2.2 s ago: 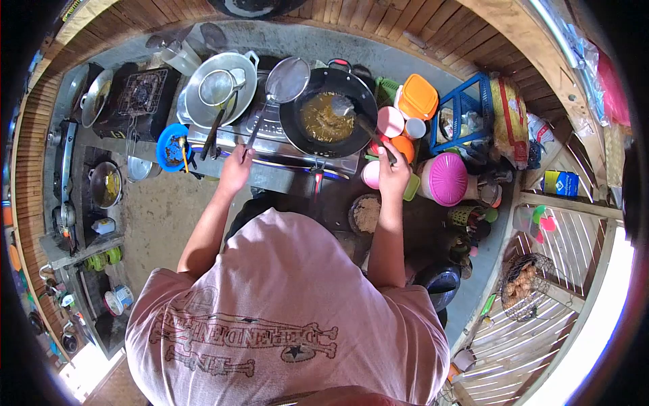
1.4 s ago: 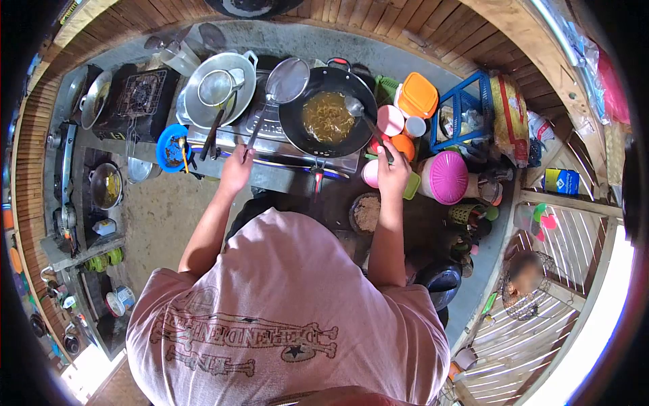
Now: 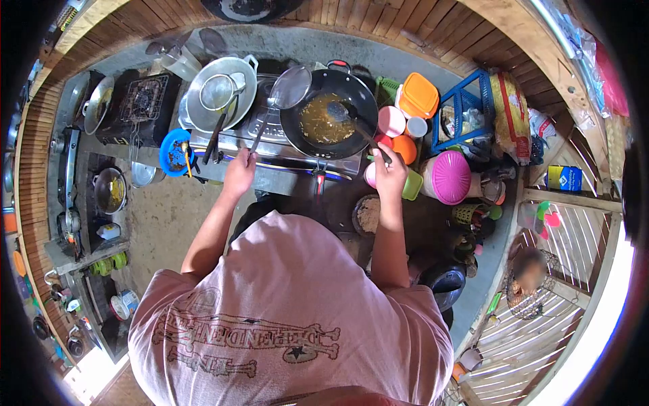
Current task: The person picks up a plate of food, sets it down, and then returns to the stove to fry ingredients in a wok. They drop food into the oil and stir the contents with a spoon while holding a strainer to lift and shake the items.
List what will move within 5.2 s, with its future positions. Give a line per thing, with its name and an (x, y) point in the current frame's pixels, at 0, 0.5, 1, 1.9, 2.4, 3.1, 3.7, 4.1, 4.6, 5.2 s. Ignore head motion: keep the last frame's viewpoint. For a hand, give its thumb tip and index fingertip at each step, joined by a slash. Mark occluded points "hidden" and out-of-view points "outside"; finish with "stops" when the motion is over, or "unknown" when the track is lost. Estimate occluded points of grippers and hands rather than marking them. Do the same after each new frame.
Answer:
metal mesh strainer with dark handle: (284, 96) (295, 98) (298, 109) (296, 109) (303, 109) (303, 110) (303, 110) (303, 112) stops
long metal spoon with dark handle: (358, 126) (371, 124) (377, 125) (375, 129) (366, 121) (369, 123) (360, 121) (378, 125) (378, 126) (374, 131)
left hand: (254, 152)/(249, 155) (260, 145)/(254, 145) (260, 145)/(256, 146) (263, 151)/(262, 151) (273, 148)/(271, 149) (273, 150)/(270, 150) (273, 151)/(270, 151) (271, 152)/(271, 155) (264, 150)/(262, 153) (262, 154)/(263, 157)
right hand: (375, 149)/(381, 142) (386, 147)/(392, 142) (387, 145)/(393, 140) (384, 142)/(391, 140) (379, 136)/(385, 134) (383, 136)/(388, 135) (379, 135)/(383, 133) (387, 138)/(393, 135) (386, 135)/(392, 133) (383, 141)/(389, 138)

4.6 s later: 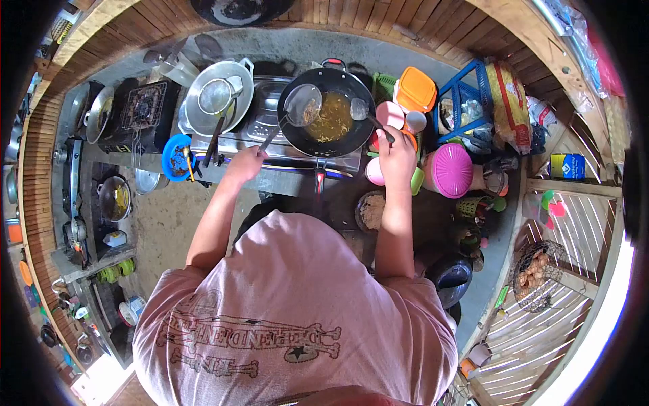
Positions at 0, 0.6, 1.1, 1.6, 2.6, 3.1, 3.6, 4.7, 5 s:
metal mesh strainer with dark handle: (296, 112) (297, 115) (300, 117) (295, 113) (304, 111) (311, 120) (310, 117) (309, 112) (306, 110)
long metal spoon with dark handle: (373, 121) (370, 126) (361, 124) (368, 120) (366, 125) (365, 122) (349, 130) (364, 119) (363, 117)
left hand: (262, 151)/(261, 153) (260, 154)/(262, 158) (263, 156)/(264, 158) (261, 153)/(260, 156) (271, 149)/(272, 148) (278, 153)/(281, 158) (276, 152)/(279, 158) (275, 150)/(282, 154) (273, 148)/(280, 153)
right hand: (382, 130)/(388, 127) (379, 135)/(386, 132) (378, 137)/(384, 133) (377, 134)/(384, 130) (382, 133)/(387, 131) (378, 142)/(383, 134) (365, 158)/(366, 146) (383, 150)/(388, 142) (380, 149)/(386, 140)

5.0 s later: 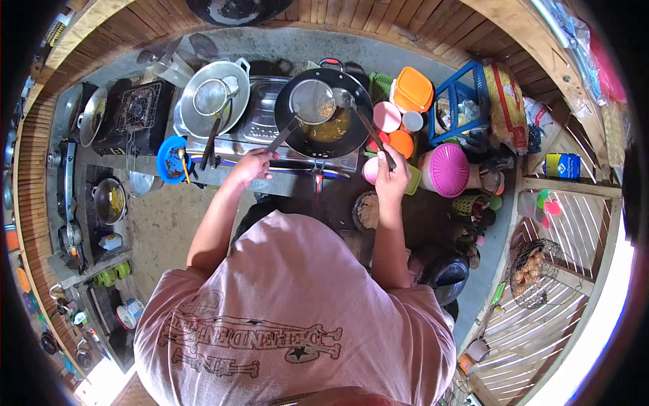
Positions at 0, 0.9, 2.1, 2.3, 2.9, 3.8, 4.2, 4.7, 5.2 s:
metal mesh strainer with dark handle: (304, 112) (278, 93) (300, 115) stops
long metal spoon with dark handle: (363, 120) (340, 111) (365, 122) (372, 125) (368, 128) (368, 125) (371, 125) (364, 125) (363, 124)
left hand: (271, 151)/(278, 155) (250, 146)/(258, 147) (270, 154)/(273, 159) stops
right hand: (380, 151)/(386, 142) (363, 119)/(364, 118) (382, 134)/(387, 132) (384, 135)/(390, 133) (381, 134)/(386, 133) (380, 132)/(386, 131) (381, 133)/(387, 132) (377, 133)/(382, 132) (375, 136)/(381, 134)

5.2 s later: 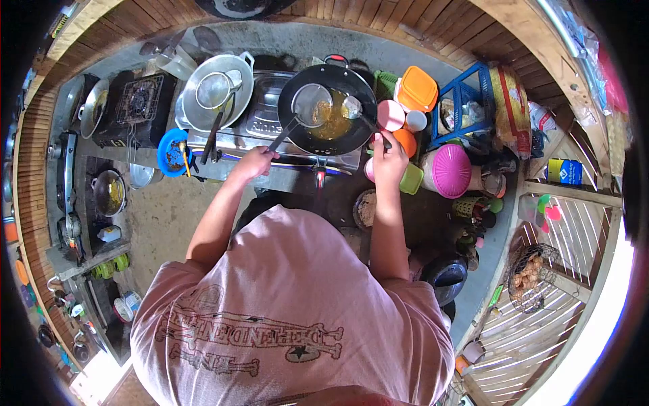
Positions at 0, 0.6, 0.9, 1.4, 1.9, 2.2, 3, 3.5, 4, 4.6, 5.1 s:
metal mesh strainer with dark handle: (304, 114) (305, 113) (305, 113) (303, 114) (306, 113) (305, 113) (289, 94) (284, 91) (285, 96) (279, 92) (304, 106)
long metal spoon with dark handle: (367, 122) (362, 120) (373, 125) (374, 131) (375, 121) (379, 126) (352, 118) (346, 129) (363, 123) (347, 120) (359, 112)
left hand: (273, 149)/(277, 154) (273, 151)/(276, 156) (272, 151)/(276, 155) (268, 150)/(271, 155) (272, 149)/(277, 154) (272, 149)/(275, 154) (258, 139)/(263, 143) (252, 138)/(258, 141) (255, 140)/(259, 143) (252, 139)/(258, 141) (271, 147)/(277, 150)
right hand: (379, 134)/(385, 133) (382, 135)/(385, 134) (384, 135)/(390, 133) (389, 133)/(395, 133) (392, 130)/(397, 129) (390, 130)/(396, 129) (369, 125)/(373, 125) (373, 126)/(375, 126) (386, 120)/(388, 122) (385, 128)/(383, 128) (374, 131)/(380, 122)

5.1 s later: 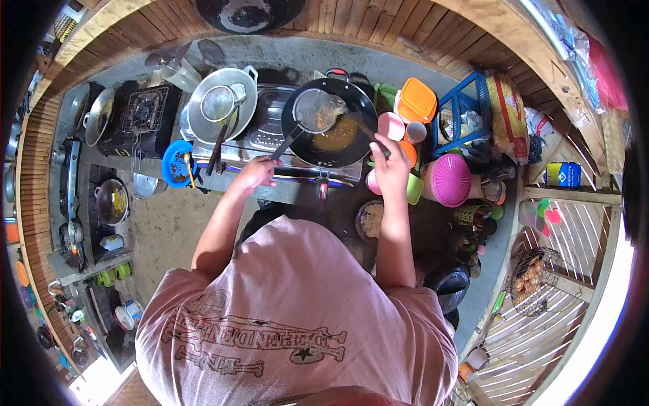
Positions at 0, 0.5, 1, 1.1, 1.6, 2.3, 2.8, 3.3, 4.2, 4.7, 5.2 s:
metal mesh strainer with dark handle: (307, 120) (295, 110) (287, 101) (286, 102) (286, 106) (284, 106) (290, 111) (314, 118) (302, 106) (294, 103) (287, 100)
long metal spoon with dark handle: (360, 125) (377, 123) (347, 127) (342, 134) (370, 136) (342, 144) (360, 145) (362, 120) (380, 135) (377, 148) (380, 144)
left hand: (275, 160)/(281, 162) (265, 154)/(271, 157) (256, 149)/(262, 152) (256, 150)/(262, 152) (257, 153)/(262, 156) (255, 154)/(261, 156) (261, 156)/(267, 159) (280, 162)/(286, 166) (270, 155)/(276, 157) (261, 154)/(267, 157) (257, 155)/(262, 155)
right hand: (374, 142)/(380, 134) (393, 141)/(399, 138) (370, 133)/(371, 133) (369, 137)/(369, 138) (398, 148)/(397, 147) (376, 147)/(374, 148) (400, 155)/(398, 153) (383, 152)/(388, 144) (402, 161)/(406, 156) (393, 168)/(397, 161) (393, 150)/(400, 151)

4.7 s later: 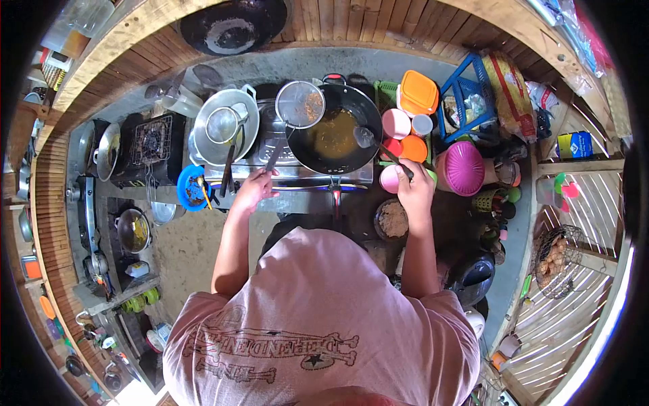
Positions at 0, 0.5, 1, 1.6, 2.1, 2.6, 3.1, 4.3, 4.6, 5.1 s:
metal mesh strainer with dark handle: (294, 116) (287, 114) (279, 119) (279, 117) (280, 119) (286, 124) (304, 125) (305, 117) stops
long metal spoon with dark handle: (381, 149) (385, 145) (351, 122) (358, 143) (361, 145) (365, 136) (359, 138) (377, 141) (371, 144) (360, 140)
left hand: (269, 171)/(276, 172) (265, 172)/(271, 171) (260, 176)/(267, 176) (260, 174)/(266, 173) (260, 174)/(267, 174) (266, 177)/(273, 179) (279, 178)/(286, 179) (289, 168)/(292, 170) (287, 165)/(287, 171) (285, 167)/(287, 173)
right hand: (400, 167)/(404, 160) (398, 149)/(405, 148) (368, 126)/(373, 126) (385, 146)/(386, 145) (383, 139)/(384, 141) (396, 142)/(397, 141) (373, 159)/(378, 150) (398, 163)/(398, 156) (389, 170)/(389, 162) (414, 195)/(415, 191)

